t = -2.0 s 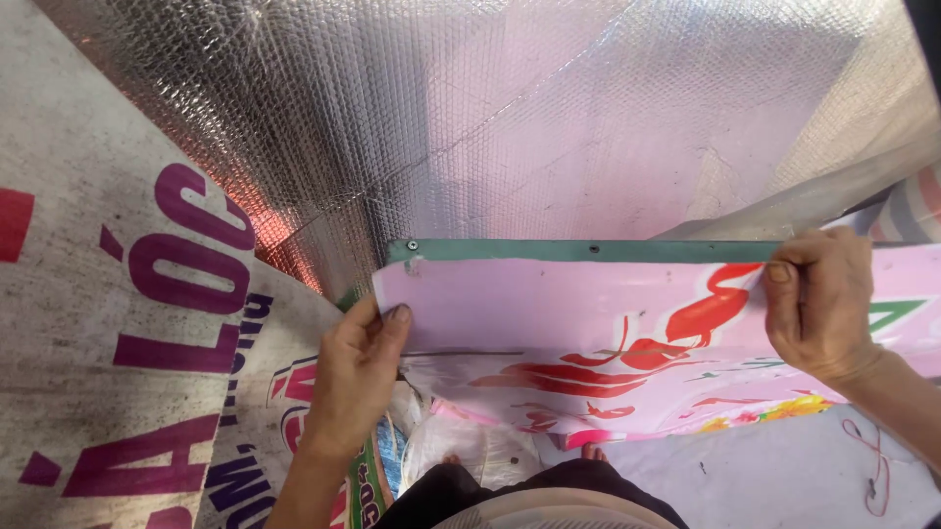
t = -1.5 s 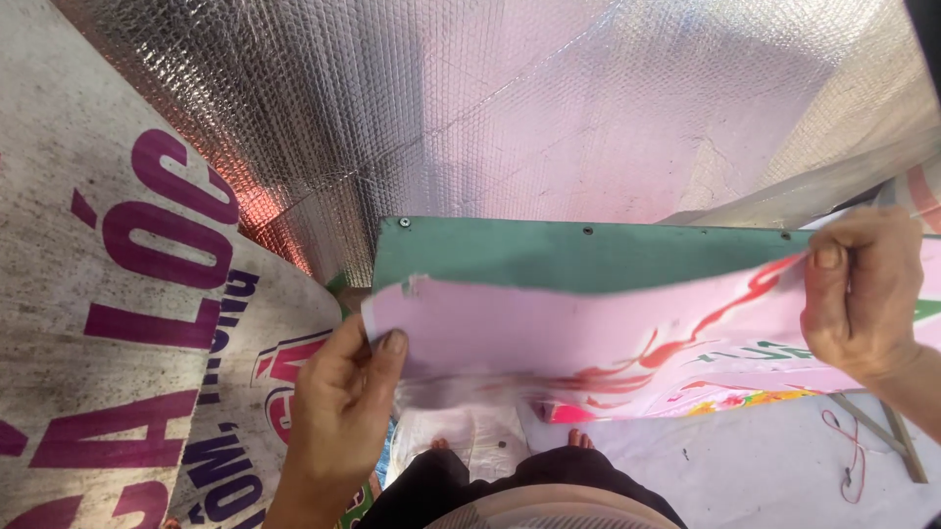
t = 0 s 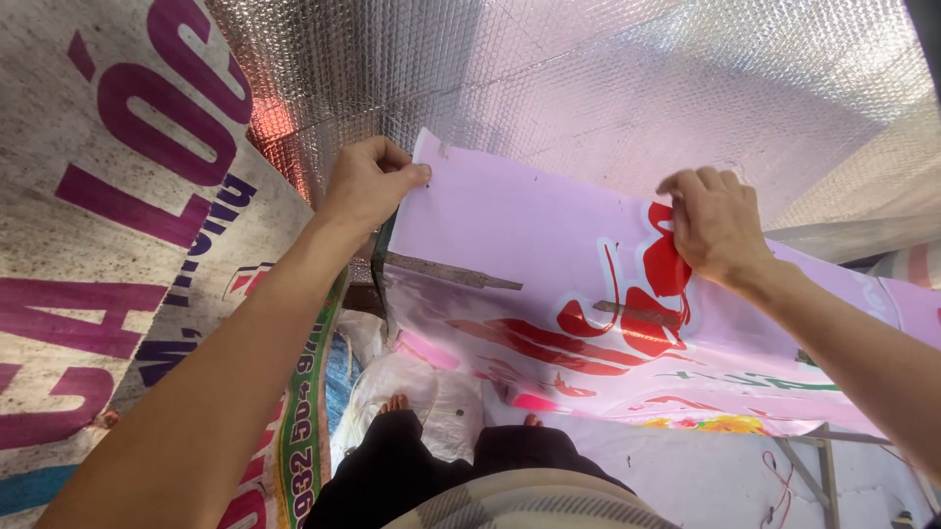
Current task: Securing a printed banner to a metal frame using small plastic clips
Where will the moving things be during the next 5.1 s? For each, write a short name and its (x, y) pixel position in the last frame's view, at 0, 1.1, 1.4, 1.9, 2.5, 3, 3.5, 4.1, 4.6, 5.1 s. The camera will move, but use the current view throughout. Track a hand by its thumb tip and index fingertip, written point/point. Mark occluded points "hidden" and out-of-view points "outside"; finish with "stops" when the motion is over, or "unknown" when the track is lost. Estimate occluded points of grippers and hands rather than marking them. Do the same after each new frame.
pink printed banner: (691, 323) (718, 325) (727, 321) (725, 319) (725, 325) (727, 323) (726, 325) (722, 324) (723, 320) (726, 317)
left hand: (427, 171)/(411, 167) (391, 312)/(403, 327) (385, 312)/(403, 325) (396, 347)/(399, 349) (419, 377)/(424, 375) (408, 358)/(412, 364) (391, 376)/(396, 376) (379, 359)/(388, 359) (380, 354)/(385, 353) (380, 353)/(388, 348)
right hand: (675, 201)/(669, 195) (517, 230)/(533, 185) (519, 229)/(533, 183) (518, 231)/(533, 188) (520, 233)/(536, 187) (519, 232)/(536, 188) (521, 231)/(535, 187) (519, 227)/(535, 184) stops

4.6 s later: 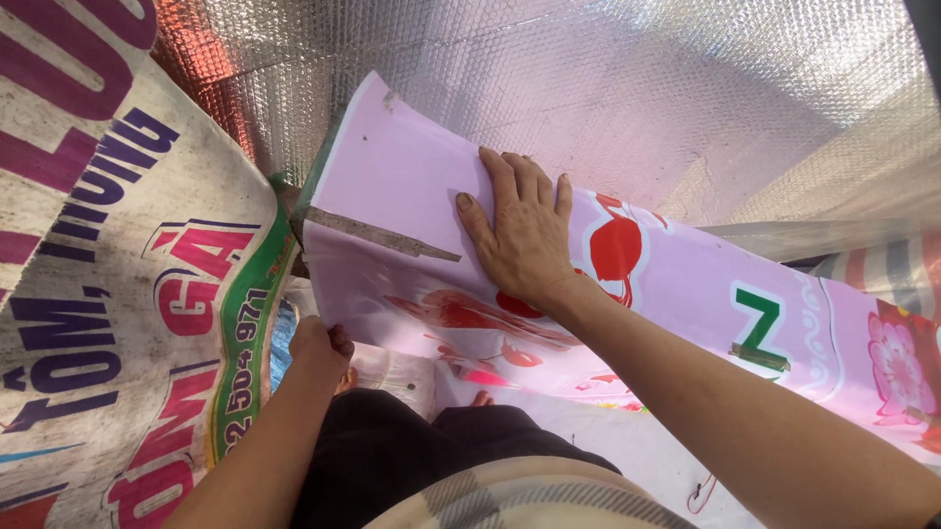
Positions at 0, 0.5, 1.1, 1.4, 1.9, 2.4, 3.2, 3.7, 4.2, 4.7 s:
pink printed banner: (665, 309) (667, 306) (666, 309) (664, 309) (663, 310) (662, 311) (658, 301) (656, 298) (699, 312) (715, 317)
left hand: (321, 325)/(327, 325) (320, 324)/(328, 319) (331, 287)/(328, 280) (321, 273)/(324, 269) (313, 279)/(317, 269) (385, 121)/(346, 98) (363, 108)/(367, 130) (373, 108)/(375, 126) (379, 108)/(350, 56) (680, 265)/(638, 211)
right hand: (462, 196)/(484, 152) (463, 193)/(483, 149) (466, 196)/(486, 152) (466, 195)/(485, 155) (464, 186)/(482, 158) (462, 184)/(482, 151) (459, 182)/(474, 149) (522, 178)/(538, 127) (625, 260)/(661, 232) (753, 302)/(798, 262)

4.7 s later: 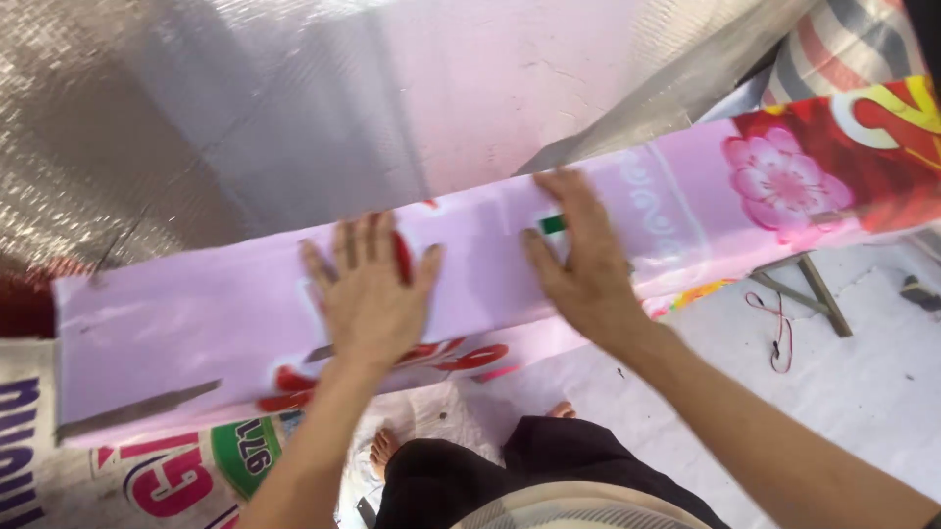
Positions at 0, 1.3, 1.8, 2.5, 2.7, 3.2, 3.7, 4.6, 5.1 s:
pink printed banner: (507, 276) (770, 189) (762, 183) (760, 207) (769, 206) (789, 214) (797, 208) (814, 208) (802, 205)
left hand: (441, 253)/(388, 220) (743, 149)/(671, 129) (732, 160)/(680, 141) (689, 139)/(650, 180) (677, 144)/(641, 179) (665, 145)/(629, 179) (673, 145)/(635, 183) (666, 139)/(633, 162) (658, 139)/(623, 161)
right hand: (535, 239)/(542, 180) (810, 157)/(824, 111) outside outside outside outside outside outside outside

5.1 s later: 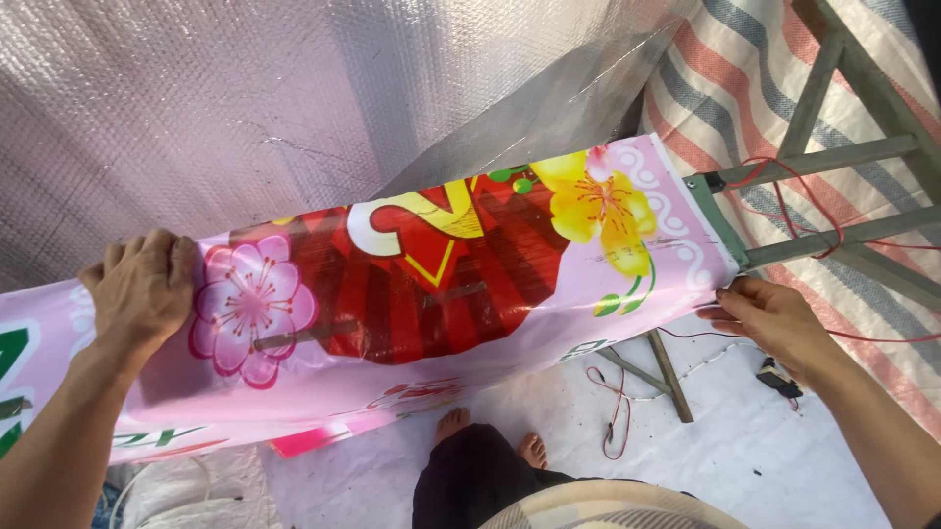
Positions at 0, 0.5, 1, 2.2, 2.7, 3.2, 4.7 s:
pink printed banner: (331, 323) (321, 322) (299, 329) (115, 393) (17, 400) (42, 383) outside
left hand: (187, 242)/(182, 259) (173, 239)/(180, 236) (163, 273)/(116, 267) (168, 276)/(133, 282) outside outside outside
right hand: (721, 293)/(706, 293) (534, 264)/(538, 208) (538, 266)/(543, 211) (171, 312)/(209, 249) (194, 322)/(215, 261) (212, 324)/(230, 259) outside/(4, 305)

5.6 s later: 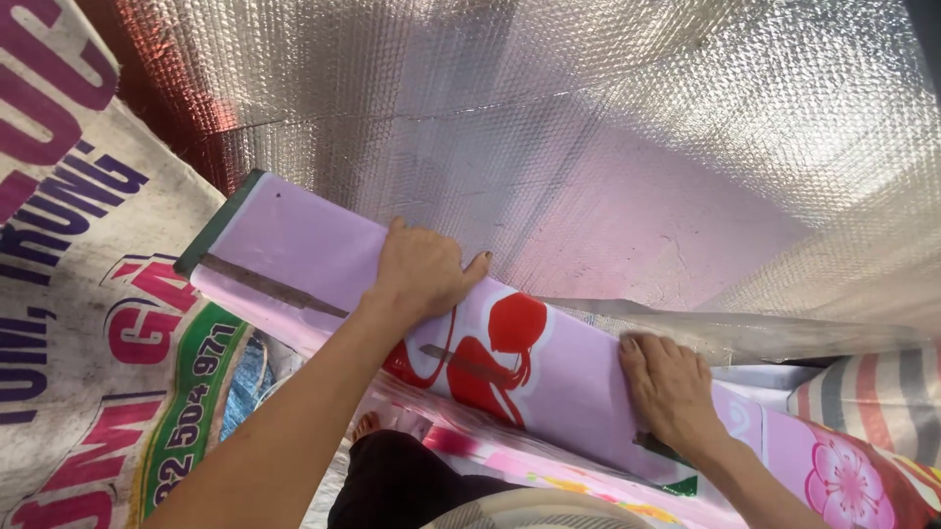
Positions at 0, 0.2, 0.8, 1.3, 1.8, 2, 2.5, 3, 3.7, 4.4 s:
pink printed banner: (581, 397) (571, 393) (549, 388) (561, 404) (559, 405) (556, 405) (550, 404) stops
left hand: (487, 257)/(444, 270) (485, 248)/(452, 260) (218, 360)/(219, 353) (254, 343)/(250, 326) (251, 358)/(244, 352) (248, 372)/(251, 378) (253, 368)/(254, 363) (227, 326)/(233, 323) (216, 328)/(235, 322) (219, 313)/(222, 306)
right hand: (626, 342)/(623, 333) (522, 292)/(527, 275) (512, 294)/(531, 315) (511, 291)/(529, 312) (517, 293)/(535, 313) (517, 293)/(535, 314) (520, 291)/(542, 320) (518, 286)/(547, 326) stops

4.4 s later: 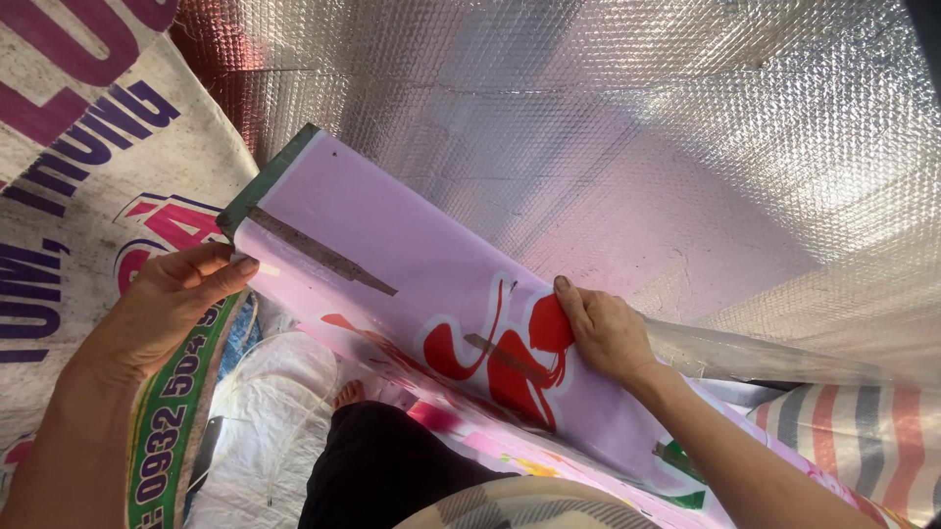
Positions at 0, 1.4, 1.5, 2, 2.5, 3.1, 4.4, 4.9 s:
left hand: (253, 274)/(256, 266) (239, 271)/(234, 262) (241, 268)/(240, 256) (240, 264)/(237, 256) (242, 268)/(240, 260) (246, 257)/(243, 252) (450, 214)/(407, 186) (505, 269)/(482, 211)
right hand: (560, 280)/(584, 331) (559, 278)/(582, 332) (556, 280)/(578, 333) (559, 278)/(590, 326) (508, 263)/(526, 290) (508, 254)/(514, 292) (518, 293)/(520, 248) (516, 317)/(535, 267)

